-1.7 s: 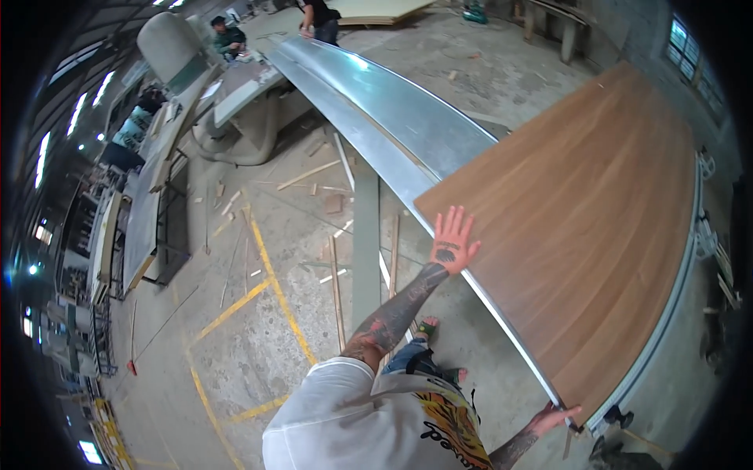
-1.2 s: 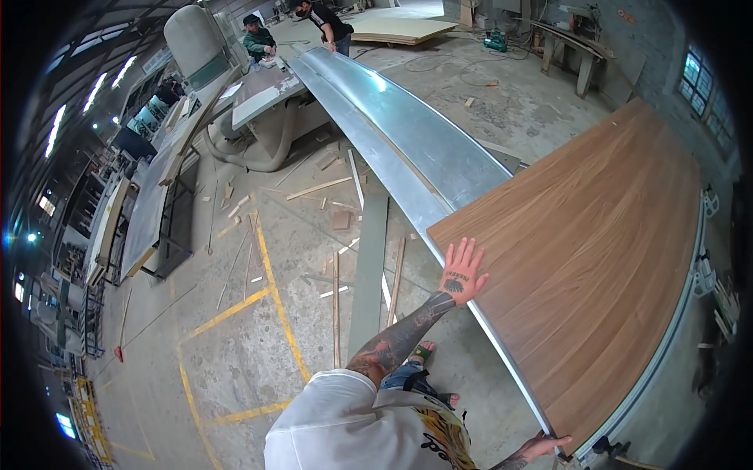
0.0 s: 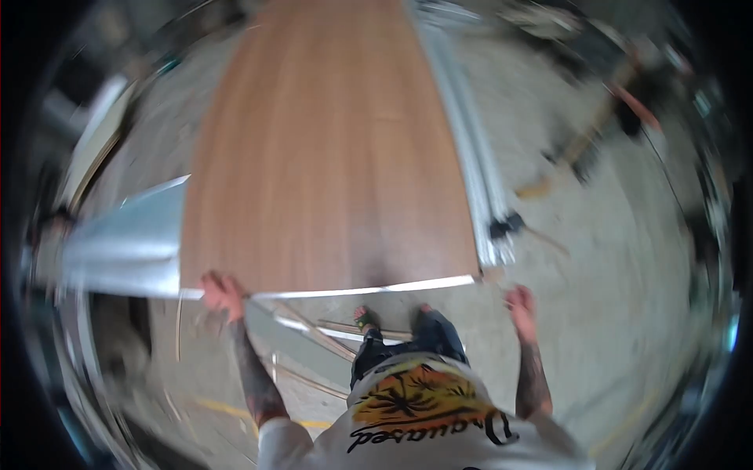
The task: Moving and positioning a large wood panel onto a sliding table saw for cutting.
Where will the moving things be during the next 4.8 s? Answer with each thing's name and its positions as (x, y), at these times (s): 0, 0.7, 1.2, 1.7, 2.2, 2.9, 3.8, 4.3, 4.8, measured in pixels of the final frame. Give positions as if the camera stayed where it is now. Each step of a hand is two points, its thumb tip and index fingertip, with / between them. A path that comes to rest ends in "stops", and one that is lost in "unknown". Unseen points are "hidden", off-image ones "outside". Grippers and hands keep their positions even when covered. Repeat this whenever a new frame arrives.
large brown wood-grain panel: (329, 129) (263, 128) (172, 176) (118, 198) (101, 179) (93, 192) stops
saw sliding carriage with aluminium fence: (461, 135) (393, 106) (234, 151) (154, 186) (132, 170) (100, 201) stops
left hand: (231, 275)/(216, 272) (404, 321)/(370, 329) (305, 318)/(278, 316) (247, 316)/(232, 317) (240, 338)/(235, 345) (262, 297)/(258, 303) (262, 129)/(265, 137) (246, 104)/(250, 109) (221, 79)/(225, 83)
right hand: (507, 292)/(508, 284) (419, 209)/(399, 210) (251, 233)/(242, 209) (144, 258)/(140, 251) (117, 268)/(110, 256) (455, 223)/(458, 225) (358, 78)/(369, 84) (311, 44)/(313, 45) (268, 32)/(269, 34)

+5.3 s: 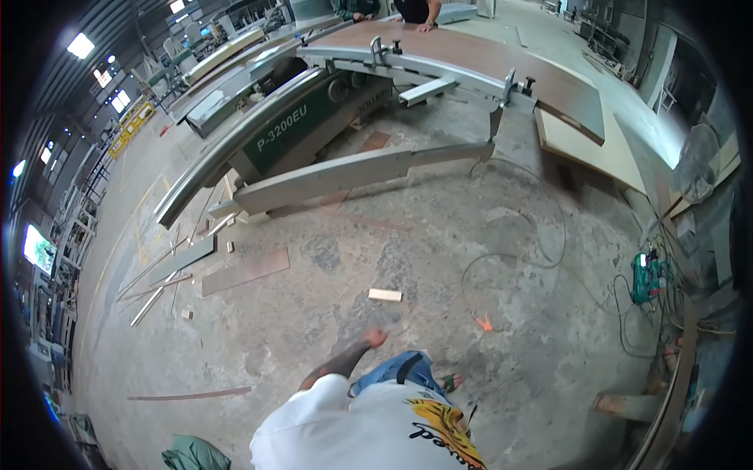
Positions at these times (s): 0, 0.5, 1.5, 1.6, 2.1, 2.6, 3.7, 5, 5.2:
large brown wood-grain panel: (453, 49) (453, 49) (453, 49) (453, 49) (453, 49) (523, 55) (514, 51) (504, 48) (503, 48)
left hand: (390, 334)/(383, 337) (433, 310)/(423, 316) (546, 224)/(533, 224) (562, 206)/(551, 205) (560, 122)/(557, 131) stops
right hand: (472, 443)/(468, 446) (567, 358)/(561, 359) (602, 254)/(599, 259) (608, 234)/(606, 238) (609, 136)/(606, 136) (599, 114)/(597, 117) (601, 108)/(598, 113) unknown

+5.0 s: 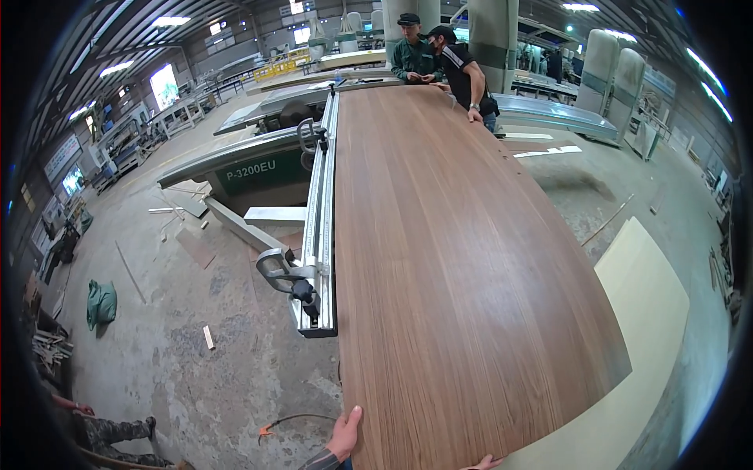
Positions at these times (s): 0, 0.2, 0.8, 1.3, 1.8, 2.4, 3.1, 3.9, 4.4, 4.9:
left hand: (357, 408)/(363, 409) (358, 410)/(364, 409) (355, 408)/(360, 408) (357, 402)/(363, 403) (359, 396)/(365, 396) (365, 399)/(367, 400) stops

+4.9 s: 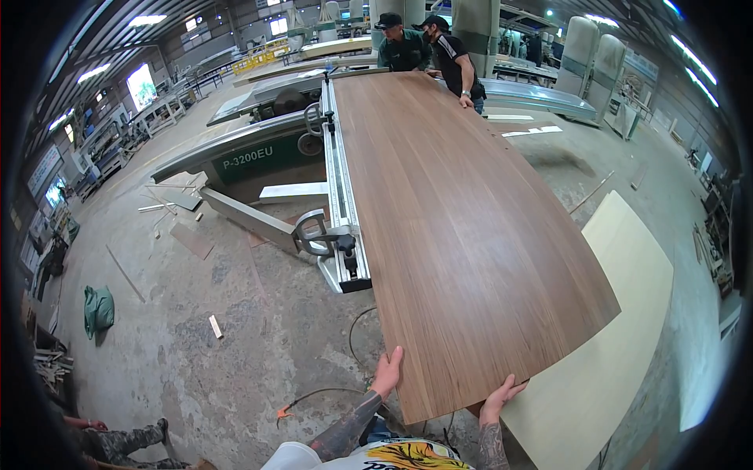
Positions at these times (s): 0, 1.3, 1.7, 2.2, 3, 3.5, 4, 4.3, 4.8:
large brown wood-grain panel: (442, 181) (483, 226) (491, 253) (469, 209) (462, 202) (460, 193) (470, 208) (473, 195) (447, 180)
right hand: (515, 376)/(531, 376) (506, 373)/(521, 378) (500, 372)/(519, 377) (507, 377)/(525, 379) (507, 375)/(522, 379) (569, 356)/(592, 343) (564, 338)/(568, 324) (564, 342)/(564, 332) (567, 344)/(566, 334)

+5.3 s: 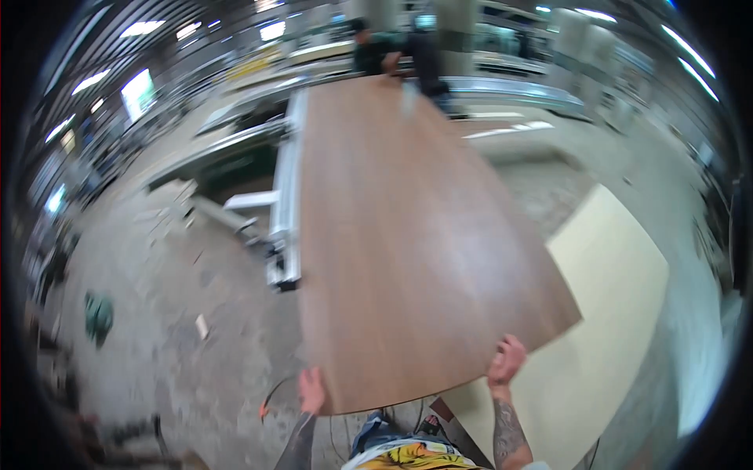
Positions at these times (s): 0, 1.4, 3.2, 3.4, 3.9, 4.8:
large brown wood-grain panel: (394, 200) (395, 200) (399, 193) (405, 210) (389, 187) (383, 182)
left hand: (320, 373)/(308, 369) (312, 367)/(305, 366) (327, 395)/(336, 390) (342, 403)/(329, 392) (335, 404)/(336, 393) (324, 406)/(334, 397)
right hand: (499, 354)/(501, 347) (501, 354)/(502, 344) (483, 369)/(472, 371) (483, 372)/(474, 371) (488, 370)/(480, 368) (488, 361)/(482, 363)

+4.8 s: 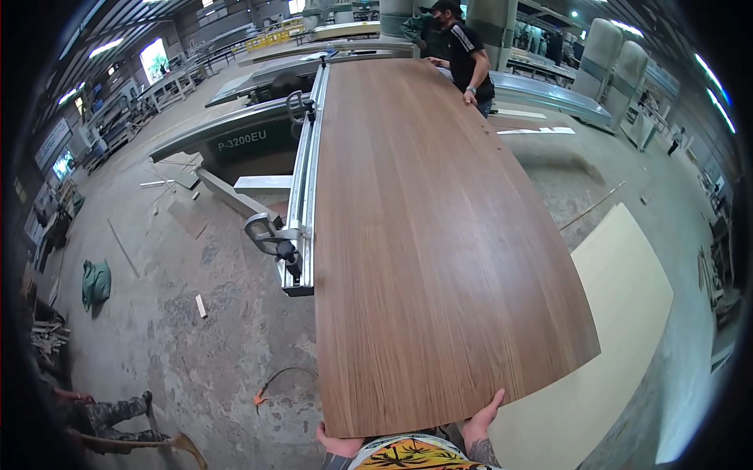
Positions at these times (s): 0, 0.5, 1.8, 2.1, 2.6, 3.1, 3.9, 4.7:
large brown wood-grain panel: (418, 182) (415, 183) (437, 203) (421, 196) (413, 183) (414, 185) (416, 184) (413, 192)
left hand: (330, 420)/(340, 409) (324, 420)/(342, 409) (319, 412)/(324, 405) (322, 392)/(323, 388) (337, 389)/(326, 384) stops

